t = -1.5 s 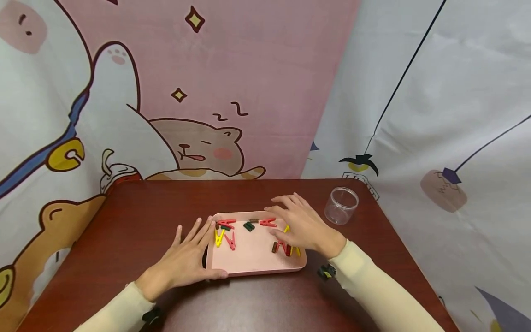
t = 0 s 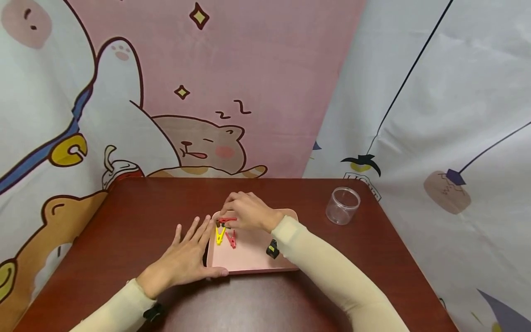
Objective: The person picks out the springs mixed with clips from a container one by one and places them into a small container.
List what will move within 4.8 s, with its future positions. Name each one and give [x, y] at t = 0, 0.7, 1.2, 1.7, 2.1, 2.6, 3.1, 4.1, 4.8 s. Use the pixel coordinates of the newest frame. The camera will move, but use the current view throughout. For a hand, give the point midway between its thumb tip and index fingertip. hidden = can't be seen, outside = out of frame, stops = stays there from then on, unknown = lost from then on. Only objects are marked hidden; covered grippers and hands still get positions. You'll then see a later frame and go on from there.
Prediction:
small brown spring: [218, 224] hidden hidden hidden [222, 221] [233, 218] [252, 217] [296, 202] [327, 195]
right hand: [229, 221] [223, 224] [223, 223] [225, 221] [227, 218] [238, 218] [258, 216] [301, 203] [335, 198]

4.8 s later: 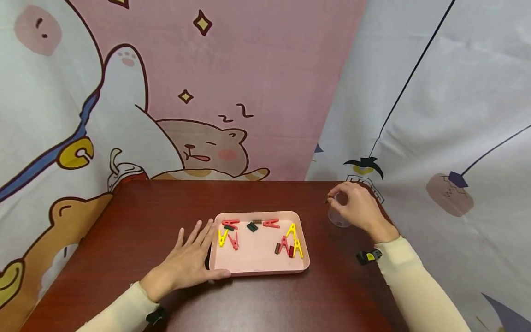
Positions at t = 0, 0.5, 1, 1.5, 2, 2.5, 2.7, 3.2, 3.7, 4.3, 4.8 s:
small brown spring: [329, 197] [338, 196] [346, 196] [347, 198] [346, 199] hidden hidden hidden hidden hidden hidden
right hand: [336, 200] [347, 196] [353, 196] [354, 201] [352, 202] [351, 196] [352, 195] [349, 193] [342, 196] [325, 203] [310, 207]

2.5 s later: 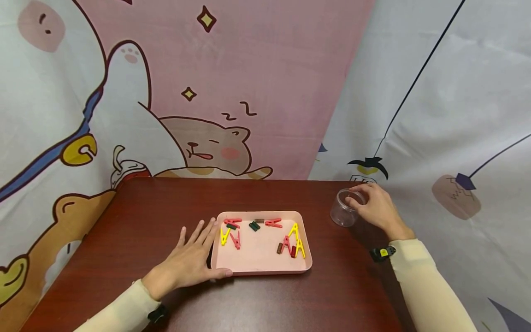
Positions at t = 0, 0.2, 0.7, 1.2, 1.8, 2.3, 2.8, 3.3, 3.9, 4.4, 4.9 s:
right hand: [355, 196] [355, 195] [353, 193] [345, 196] [328, 204] [313, 207] [301, 210] [291, 213] [275, 217] [267, 220] [261, 226]

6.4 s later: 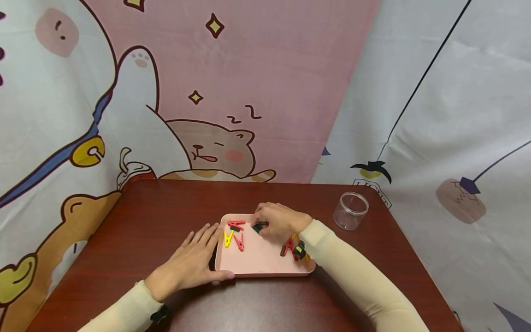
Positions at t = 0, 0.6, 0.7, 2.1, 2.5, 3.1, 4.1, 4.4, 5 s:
dark green spring: [258, 227] [258, 226] [258, 226] [267, 222] [272, 221] [283, 219] [305, 213] [313, 209] [333, 198]
right hand: [261, 231] [262, 230] [262, 230] [272, 224] [278, 222] [289, 222] [310, 216] [319, 211] [339, 201]

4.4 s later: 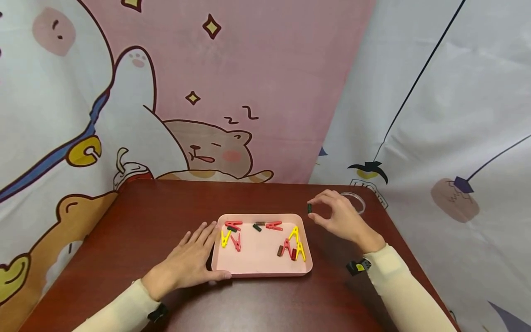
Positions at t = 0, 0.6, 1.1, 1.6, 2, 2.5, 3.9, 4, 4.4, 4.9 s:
dark green spring: [309, 208] [330, 198] [340, 197] [347, 197] [349, 198] [349, 198] hidden hidden hidden hidden
right hand: [315, 211] [336, 201] [347, 200] [354, 199] [357, 200] [355, 201] [357, 198] [357, 198] [354, 198] [346, 200]

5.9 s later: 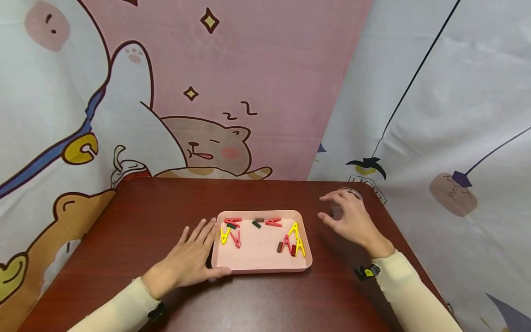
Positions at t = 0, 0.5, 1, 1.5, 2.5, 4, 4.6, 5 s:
reddish-brown spring: [280, 246] [280, 246] [280, 246] [280, 246] [280, 246] [279, 242] [279, 230] [284, 225]
right hand: [326, 208] [314, 215] [306, 223] [296, 228] [285, 240] [285, 244] [285, 234] [290, 228]

